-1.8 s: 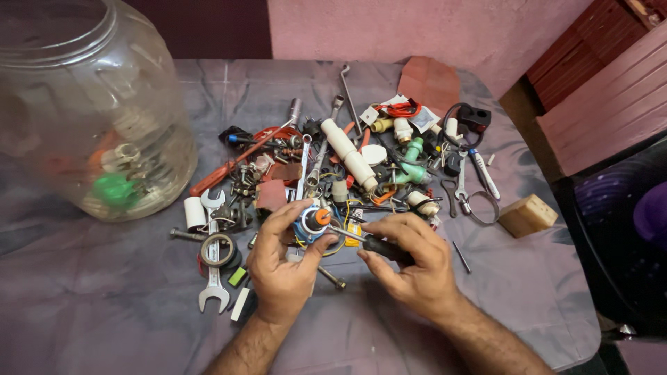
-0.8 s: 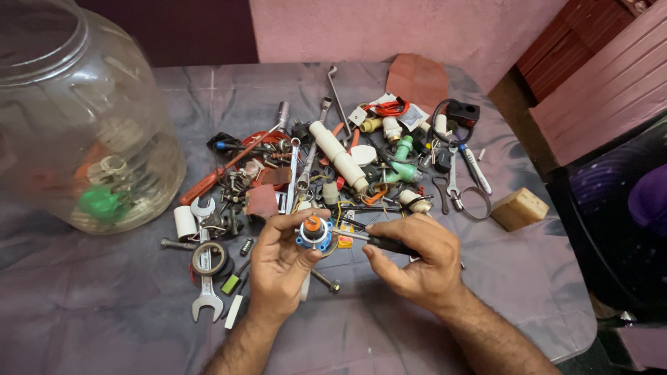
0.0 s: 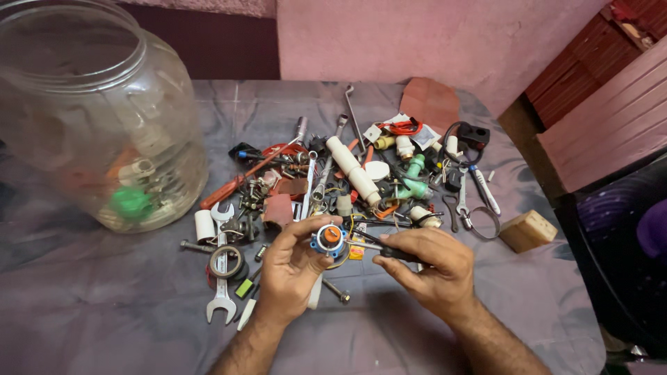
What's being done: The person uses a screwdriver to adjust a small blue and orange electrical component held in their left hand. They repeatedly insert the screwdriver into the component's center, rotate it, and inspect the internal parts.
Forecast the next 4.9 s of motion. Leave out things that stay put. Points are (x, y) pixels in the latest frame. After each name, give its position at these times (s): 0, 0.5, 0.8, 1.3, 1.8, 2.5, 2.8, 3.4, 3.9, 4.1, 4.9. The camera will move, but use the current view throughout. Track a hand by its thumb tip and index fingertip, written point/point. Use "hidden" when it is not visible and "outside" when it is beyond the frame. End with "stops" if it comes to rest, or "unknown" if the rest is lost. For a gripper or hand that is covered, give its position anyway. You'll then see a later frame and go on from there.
black and orange rotor: (330, 236) (330, 236) (332, 237) (333, 233) (321, 226) (328, 231) (328, 229) (328, 232) stops

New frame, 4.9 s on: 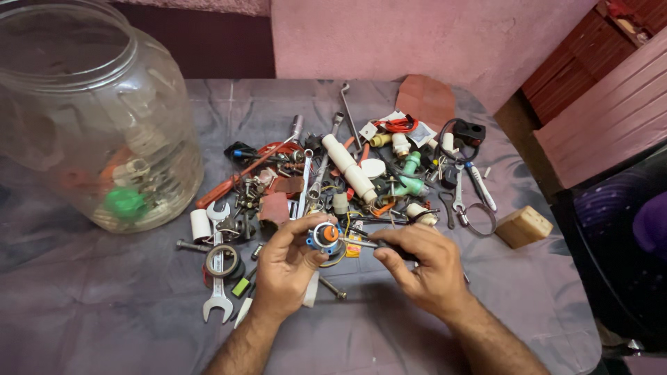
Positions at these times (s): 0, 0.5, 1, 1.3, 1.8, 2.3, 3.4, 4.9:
black-handled screwdriver: (384, 246) (385, 246) (385, 240) (380, 248) (377, 251) (377, 249) (374, 249) (367, 266)
blue housing with white ring: (323, 239) (323, 236) (321, 235) (320, 243) (319, 241) (318, 240) (316, 241) (303, 261)
black and orange rotor: (328, 233) (326, 231) (320, 221) (321, 234) (321, 232) (322, 234) (320, 234) (302, 267)
left hand: (328, 253)/(323, 221) (326, 251)/(322, 219) (303, 236)/(319, 213) (301, 234)/(322, 220) (299, 236)/(320, 220) (302, 235)/(321, 219) (299, 236)/(317, 220) (283, 229)/(309, 244)
right hand: (375, 254)/(376, 236) (373, 257)/(381, 234) (376, 249)/(381, 225) (373, 258)/(375, 237) (369, 261)/(372, 239) (372, 256)/(378, 241) (375, 255)/(371, 239) (363, 278)/(366, 254)

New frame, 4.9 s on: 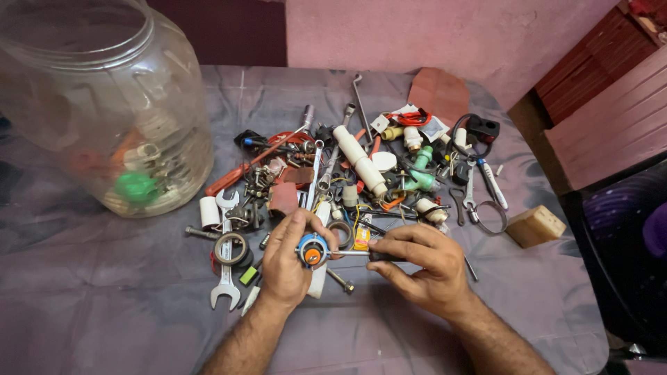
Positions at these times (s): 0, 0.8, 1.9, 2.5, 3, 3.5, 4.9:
black-handled screwdriver: (377, 255) (375, 255) (374, 248) (376, 247) (389, 284) (387, 292) (412, 302)
blue housing with white ring: (313, 248) (312, 246) (311, 244) (313, 244) (332, 250) (341, 258) (352, 248)
black and orange rotor: (312, 254) (310, 250) (316, 247) (320, 247) (343, 256) (352, 264) (382, 255)
left hand: (293, 214)/(319, 231) (291, 213)/(316, 227) (292, 210)/(315, 225) (294, 211)/(319, 228) (320, 220)/(340, 236) (335, 231)/(348, 243) (359, 264)/(359, 233)
right hand: (373, 267)/(378, 243) (370, 266)/(374, 243) (371, 259)/(378, 239) (370, 258)/(377, 236) (361, 282)/(364, 243) (363, 277)/(363, 253) (388, 264)/(396, 244)

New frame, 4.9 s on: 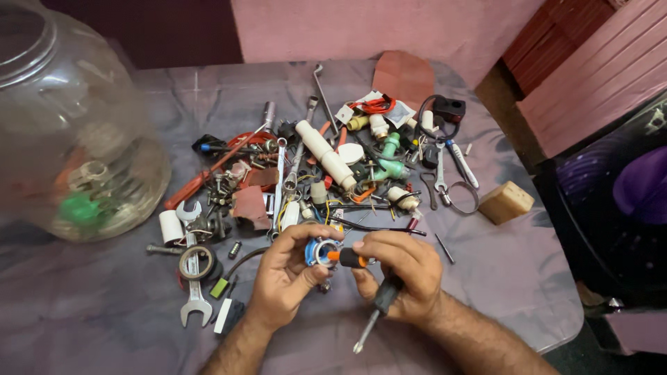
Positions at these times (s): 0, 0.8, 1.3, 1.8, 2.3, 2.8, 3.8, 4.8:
black-handled screwdriver: (382, 302) (363, 281) (363, 287) (371, 288) (380, 297) (376, 295) (360, 274) (369, 273)
black and orange rotor: (349, 257) (333, 252) (334, 257) (339, 256) (349, 257) (343, 259) hidden hidden
left hand: (327, 267)/(326, 236) (331, 268)/(326, 233) (328, 269)/(326, 237) (328, 271)/(329, 236) (330, 272)/(329, 235) (321, 267)/(330, 232) (308, 250)/(316, 223) (319, 262)/(317, 225)
right hand: (356, 266)/(361, 244) (340, 264)/(344, 243) (340, 272)/(344, 247) (345, 269)/(353, 245) (357, 264)/(361, 244) (354, 267)/(358, 248) (336, 263)/(344, 239) (346, 256)/(349, 241)

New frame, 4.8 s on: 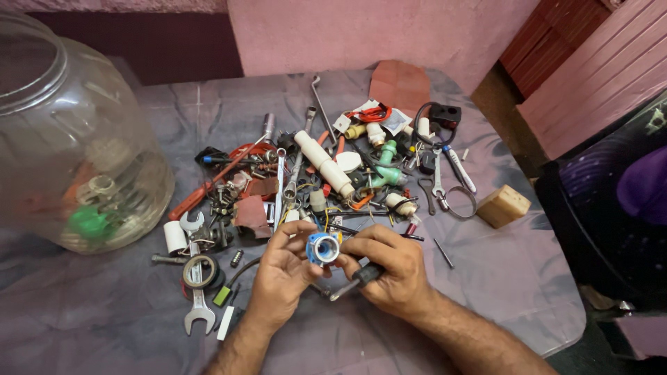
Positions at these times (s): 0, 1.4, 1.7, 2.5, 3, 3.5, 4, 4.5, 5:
black-handled screwdriver: (365, 276) (367, 277) (367, 278) (382, 286) (369, 285) (367, 283) (375, 275) (381, 284) (370, 297)
blue housing with white ring: (322, 249) (324, 255) (324, 252) (322, 254) (319, 254) (316, 248) (315, 259) (314, 263) (316, 267)
black and orange rotor: hidden hidden hidden (354, 253) (333, 257) (330, 252) (327, 253) (322, 260) (326, 266)
left hand: (316, 266)/(315, 230) (301, 256)/(336, 231) (314, 263)/(331, 235) (311, 254)/(332, 236) (315, 258)/(329, 236) (314, 257)/(323, 232) (299, 244)/(324, 243) (291, 254)/(318, 246) (297, 262)/(320, 248)
right hand: (343, 260)/(345, 245) (343, 259)/(346, 248) (344, 261)/(347, 249) (351, 267)/(367, 239) (339, 273)/(342, 251) (337, 267)/(338, 245) (347, 258)/(341, 237) (349, 266)/(360, 262) (341, 275)/(348, 265)

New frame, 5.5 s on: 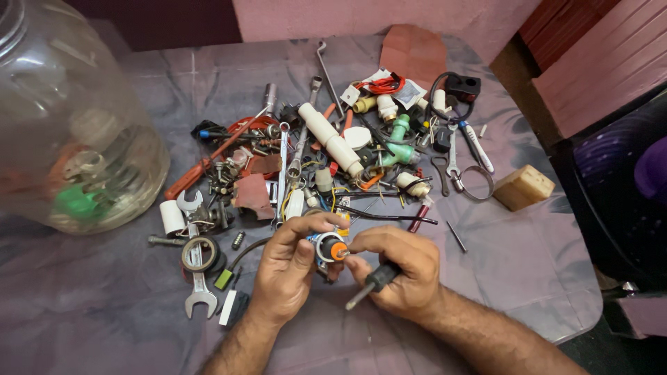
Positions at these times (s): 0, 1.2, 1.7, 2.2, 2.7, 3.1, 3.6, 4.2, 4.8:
black-handled screwdriver: (378, 279) (371, 274) (371, 267) (367, 268) (368, 276) (374, 258) (370, 267) stops
blue housing with white ring: (325, 248) (330, 235) (330, 235) (331, 237) (326, 240) (324, 245) (321, 247) (322, 243) (329, 236)
left hand: (303, 243)/(326, 228) (317, 238)/(328, 230) (315, 239)/(324, 229) (319, 235)/(331, 230) (314, 230)/(320, 228) (305, 229)/(316, 210) (296, 230)/(313, 208) (301, 229)/(312, 208) (318, 241)/(313, 205)
right hand: (349, 260)/(356, 247) (344, 259)/(347, 233) (346, 253)/(352, 231) (341, 258)/(348, 233) (344, 262)/(345, 233) (348, 245)/(346, 230) (348, 246)/(345, 235) (336, 269)/(343, 226) (341, 256)/(349, 221)

